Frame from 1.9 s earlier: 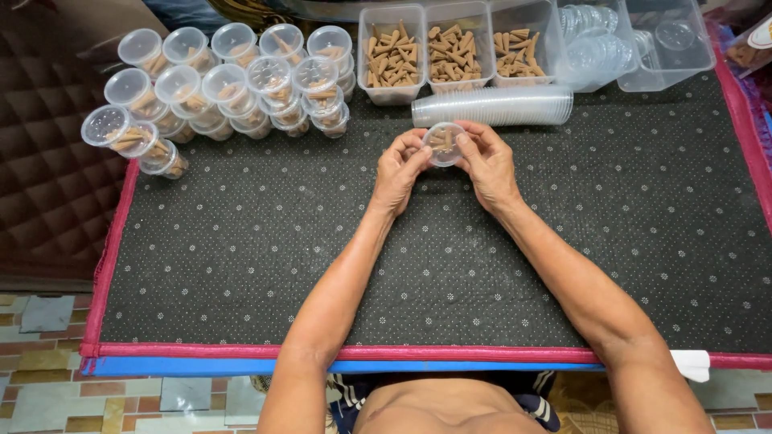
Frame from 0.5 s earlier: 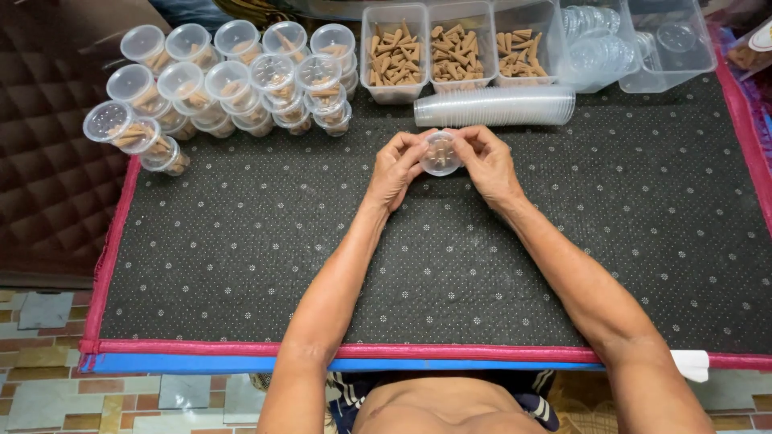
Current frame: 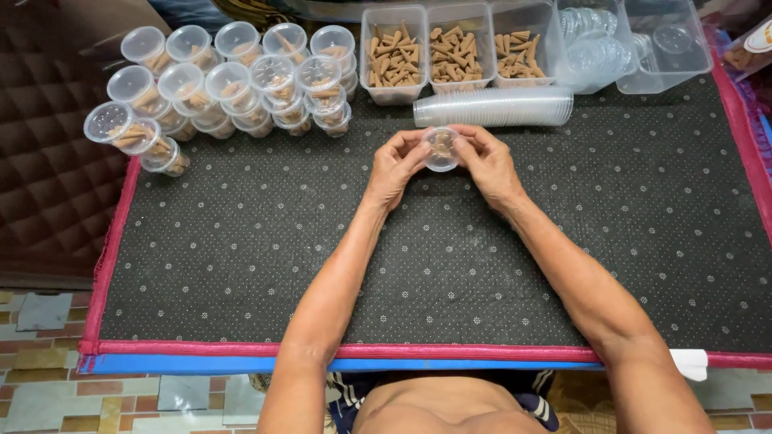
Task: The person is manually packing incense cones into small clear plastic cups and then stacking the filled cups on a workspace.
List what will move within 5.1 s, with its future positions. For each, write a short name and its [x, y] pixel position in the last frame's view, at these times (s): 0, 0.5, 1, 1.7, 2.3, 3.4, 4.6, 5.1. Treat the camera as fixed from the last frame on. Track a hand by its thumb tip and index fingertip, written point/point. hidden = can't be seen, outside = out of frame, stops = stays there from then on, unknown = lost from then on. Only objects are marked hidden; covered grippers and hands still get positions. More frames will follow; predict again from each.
right hand: [453, 140]/[446, 126] [453, 139]/[453, 120] [439, 155]/[455, 128] [442, 153]/[458, 127] [441, 156]/[461, 126] [447, 148]/[455, 123] [443, 152]/[459, 122] [458, 141]/[460, 123]

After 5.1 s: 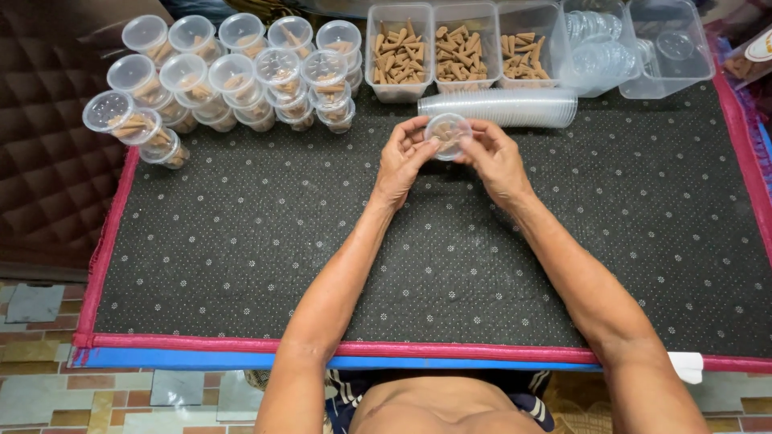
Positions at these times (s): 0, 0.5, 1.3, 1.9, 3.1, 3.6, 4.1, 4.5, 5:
right hand: [463, 140]/[464, 122] [448, 149]/[466, 119] [458, 146]/[460, 124] [445, 160]/[462, 127] [463, 135]/[466, 115] [452, 148]/[463, 125] [462, 134]/[467, 118] [448, 152]/[464, 123] [463, 138]/[464, 115]

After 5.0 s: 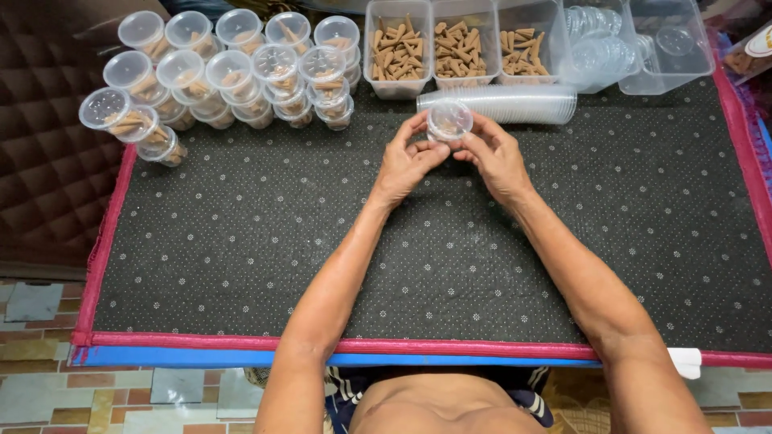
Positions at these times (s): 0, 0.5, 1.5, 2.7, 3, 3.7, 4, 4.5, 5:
lidded clear cup of incense cones: [449, 124] [454, 140] [460, 134] [101, 169] [93, 164] [211, 133] stops
left hand: [450, 150]/[430, 112] [446, 163]/[432, 137] [438, 170]/[431, 148] [211, 169]/[197, 156] [203, 168]/[187, 156] [263, 170]/[254, 161] [352, 167]/[349, 158] [446, 152]/[446, 145] [439, 157]/[440, 148]
right hand: [463, 134]/[464, 111] [442, 165]/[455, 132] [445, 169]/[450, 147] [217, 164]/[218, 144] [208, 160]/[210, 143] [303, 173]/[296, 159] [381, 185]/[375, 172] [469, 155]/[471, 148] [461, 159]/[464, 149]

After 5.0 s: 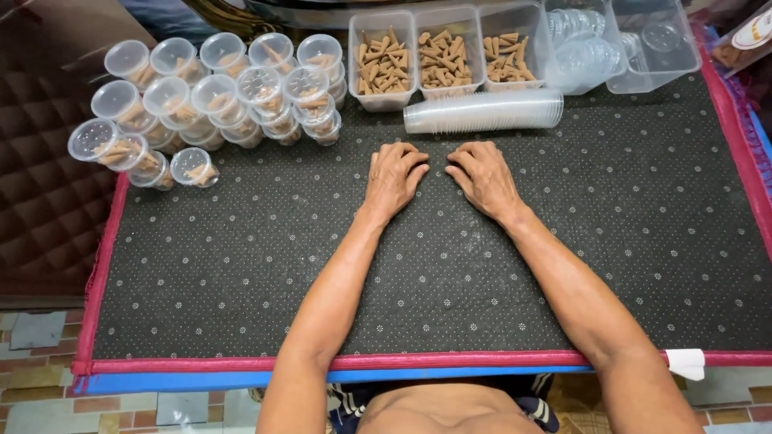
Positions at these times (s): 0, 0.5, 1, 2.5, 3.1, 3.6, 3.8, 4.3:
open clear plastic cup: hidden hidden [411, 121] [424, 153] stops
left hand: [426, 168]/[426, 159] [418, 147]/[408, 110] [417, 139]/[409, 109] [424, 180]/[411, 135] stops
right hand: [447, 169]/[450, 159] [437, 160]/[443, 131] [429, 151]/[428, 116] [425, 171]/[437, 136] [451, 167]/[444, 121] [490, 65]/[501, 46] [491, 71]/[489, 64] [489, 56]/[488, 54]

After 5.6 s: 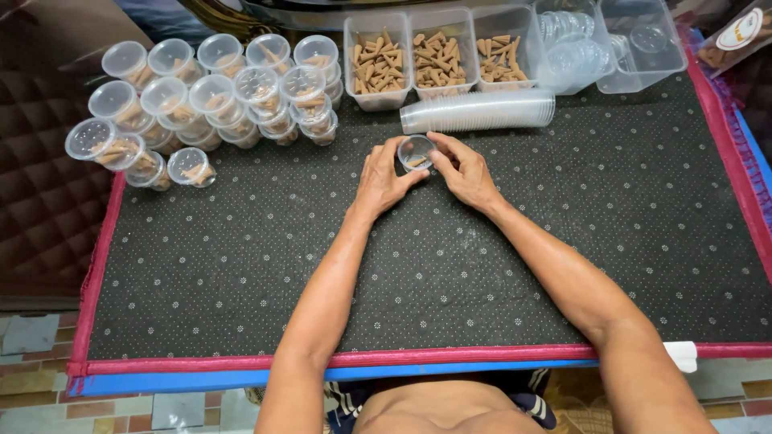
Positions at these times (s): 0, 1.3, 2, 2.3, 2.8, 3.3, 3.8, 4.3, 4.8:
brown incense cone: [416, 162] [416, 158] [417, 160] [414, 160] [406, 164] [404, 160] stops
brown incense cone: hidden hidden [444, 66] [418, 140] [414, 158] stops
right hand: [435, 154]/[430, 135] [441, 68]/[442, 70] [458, 61]/[446, 72] [428, 142]/[426, 135] [428, 163]/[422, 141] [430, 157]/[423, 138] [442, 65]/[441, 65] [453, 62]/[443, 64] [415, 132]/[417, 125]

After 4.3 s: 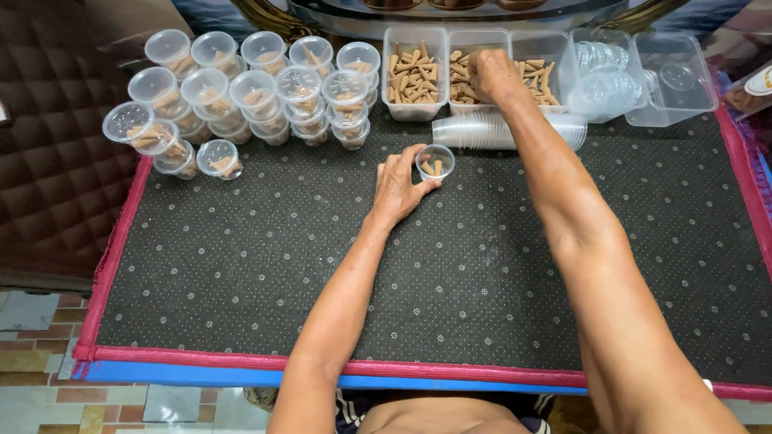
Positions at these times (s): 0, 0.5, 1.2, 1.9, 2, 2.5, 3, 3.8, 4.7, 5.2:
open clear plastic cup: [434, 163] [435, 164] [428, 167] [417, 161] [405, 156] [406, 155] [405, 155] [404, 157] [449, 172] [460, 169]
brown incense cone: hidden [441, 147] [434, 169] [423, 162] [411, 157] [410, 156] [410, 156] [409, 158] hidden hidden
left hand: [438, 186]/[426, 146] [440, 187]/[428, 148] [438, 191]/[419, 149] [427, 182]/[409, 146] [417, 175]/[395, 142] [417, 174]/[394, 139] [416, 173]/[393, 139] [416, 176]/[393, 144] [451, 195]/[438, 159] [449, 189]/[448, 154]
right hand: [484, 81]/[474, 83] [447, 147]/[450, 140] [448, 176]/[446, 154] [451, 159]/[451, 143] [448, 134]/[448, 115] [434, 69]/[421, 59] [427, 72]/[412, 64] [429, 59]/[426, 67] [467, 163]/[464, 157] [469, 187]/[478, 157]

